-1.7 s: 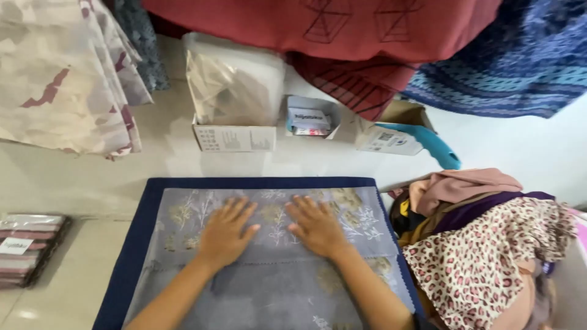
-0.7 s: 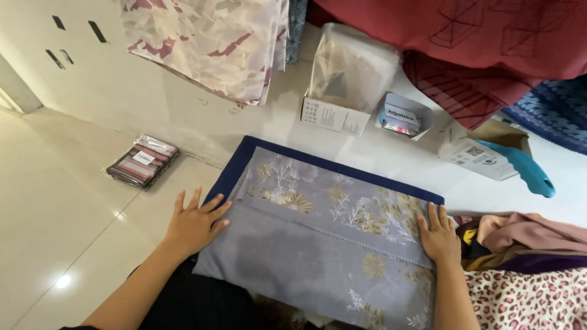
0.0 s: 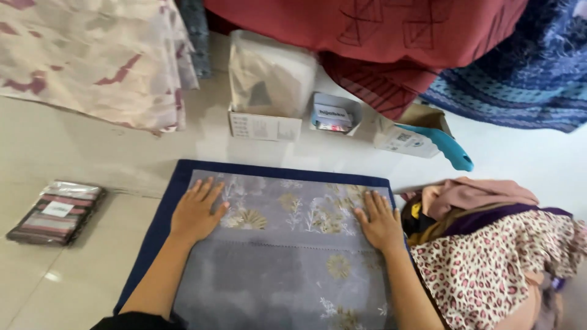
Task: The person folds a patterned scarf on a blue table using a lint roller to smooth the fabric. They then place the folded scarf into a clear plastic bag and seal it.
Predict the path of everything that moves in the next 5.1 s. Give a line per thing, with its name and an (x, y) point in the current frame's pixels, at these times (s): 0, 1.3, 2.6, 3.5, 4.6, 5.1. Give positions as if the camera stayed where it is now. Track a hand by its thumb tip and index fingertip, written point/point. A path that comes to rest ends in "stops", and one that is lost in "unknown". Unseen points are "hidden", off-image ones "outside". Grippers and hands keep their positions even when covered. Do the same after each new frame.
blue-handled lint roller: (427, 135) (311, 198) (288, 192) (425, 210) (425, 264) (449, 116)
left hand: (226, 206)/(221, 186) (219, 195)/(209, 179) (219, 199)/(210, 182) (217, 201)/(205, 180) (215, 208)/(202, 185) (209, 222)/(199, 195)
right hand: (357, 209)/(366, 194) (338, 204)/(326, 194) (298, 190)/(284, 185) (445, 229)/(434, 207) (431, 280)/(428, 262) (467, 133)/(466, 117)

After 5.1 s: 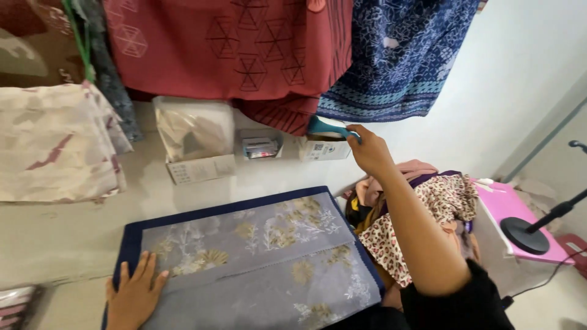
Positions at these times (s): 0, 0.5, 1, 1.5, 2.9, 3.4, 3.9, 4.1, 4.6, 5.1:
grey floral scarf: (255, 268) (255, 268) (255, 268) (259, 265) (243, 250) (238, 255) (242, 255) (247, 252) (248, 252) (238, 253)
blue-handled lint roller: (336, 130) (340, 146) stops
left hand: (167, 278)/(151, 255) outside/(191, 313) outside/(249, 321) outside (146, 241)/(139, 245) (138, 242)/(132, 249) (142, 244)/(136, 246) (142, 240)/(138, 244) (143, 237)/(139, 236) (139, 235)/(141, 234)
right hand: (351, 139)/(349, 129) (358, 253)/(354, 236) (305, 318)/(287, 300) (382, 288)/(368, 272) (325, 210)/(330, 206) (326, 205)/(331, 205) (326, 206)/(329, 204) (326, 204)/(330, 204) (327, 204)/(330, 205) (323, 206)/(315, 200)

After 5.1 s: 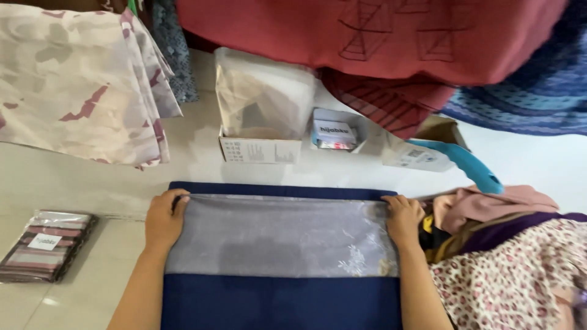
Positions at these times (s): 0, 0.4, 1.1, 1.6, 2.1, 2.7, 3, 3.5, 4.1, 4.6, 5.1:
grey floral scarf: (283, 237) (299, 266) (312, 318) (286, 273) (293, 283) stops
left hand: (186, 197)/(188, 196) (145, 224)/(145, 224) (120, 252)/(123, 242) (180, 230)/(178, 232) (288, 274)/(287, 244) (233, 281)/(219, 244) (281, 287)/(278, 258) (217, 299)/(208, 265) (283, 270)/(279, 242) (211, 252)/(196, 227) (210, 249)/(193, 223)
right hand: (389, 207)/(382, 197) (449, 236)/(440, 220) (472, 233)/(464, 228) (397, 234)/(395, 227) (295, 273)/(296, 244) (383, 264)/(395, 240) (313, 288)/(322, 258) (385, 293)/(392, 261) (310, 261)/(308, 237) (382, 255)/(395, 234) (526, 170)/(506, 164)

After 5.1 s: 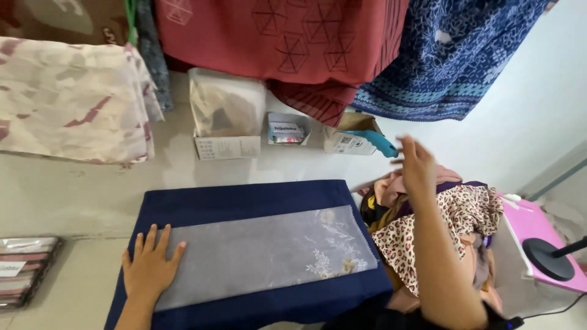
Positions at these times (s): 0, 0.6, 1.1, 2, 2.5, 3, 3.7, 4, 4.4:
blue-handled lint roller: (367, 136) (332, 168) (232, 251) (292, 252) (373, 241) (246, 230) (368, 217) (335, 217) (318, 243)
left hand: (184, 248)/(165, 229) (158, 247)/(158, 235) (178, 253)/(175, 236) (181, 256)/(176, 238) (180, 257)/(175, 239) (190, 252)/(185, 235) (191, 257)/(183, 234) stops
right hand: (403, 144)/(395, 143) (352, 194)/(350, 171) (250, 245)/(228, 250) (316, 241)/(293, 249) (395, 239)/(369, 240) (266, 225)/(245, 226) (390, 220)/(363, 209) (357, 220)/(336, 208) (348, 242)/(320, 232)

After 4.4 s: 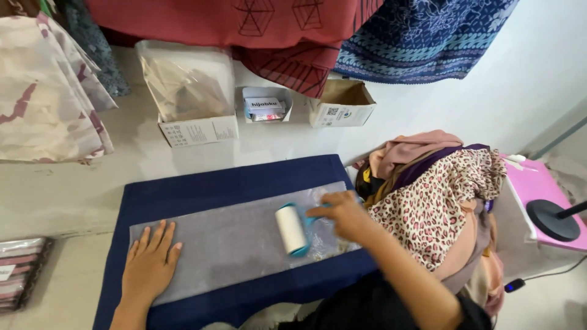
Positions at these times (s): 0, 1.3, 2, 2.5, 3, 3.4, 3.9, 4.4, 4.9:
grey floral scarf: (248, 242) (248, 242) (248, 242) (248, 242) (248, 242) (241, 237) (243, 238) (245, 243) (274, 228)
blue-handled lint roller: (310, 222) (413, 178) (350, 100) (363, 103) stops
left hand: (179, 248)/(169, 225) (181, 253)/(167, 233) (169, 246)/(153, 230) (150, 236)/(141, 225) (149, 234)/(137, 228) (135, 238)/(113, 223) (140, 253)/(123, 234) (141, 269)/(139, 240) (204, 247)/(191, 199)
right hand: (340, 220)/(309, 212) (436, 190)/(426, 177) (357, 104)/(359, 88) (311, 213)/(317, 190) (310, 211)/(326, 186) (310, 211)/(325, 186) (310, 210)/(325, 185) (224, 253)/(236, 219) (236, 239)/(244, 211)

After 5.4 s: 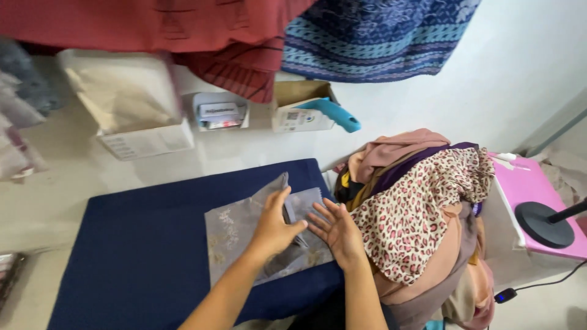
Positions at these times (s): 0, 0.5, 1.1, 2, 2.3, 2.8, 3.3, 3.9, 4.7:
grey floral scarf: (266, 234) (276, 238) (284, 236) stops
left hand: (305, 225)/(289, 188) (325, 228)/(312, 197) (339, 225)/(324, 194) (275, 237)/(265, 217) (281, 244)/(264, 216) (242, 222)/(237, 207) (239, 213)/(229, 213) (253, 272)/(244, 236) (237, 289)/(255, 257)
right hand: (341, 205)/(323, 199) (344, 208)/(328, 204) (351, 209)/(343, 200) (318, 222)/(321, 198) (293, 227)/(301, 205) (295, 223)/(308, 204) stops

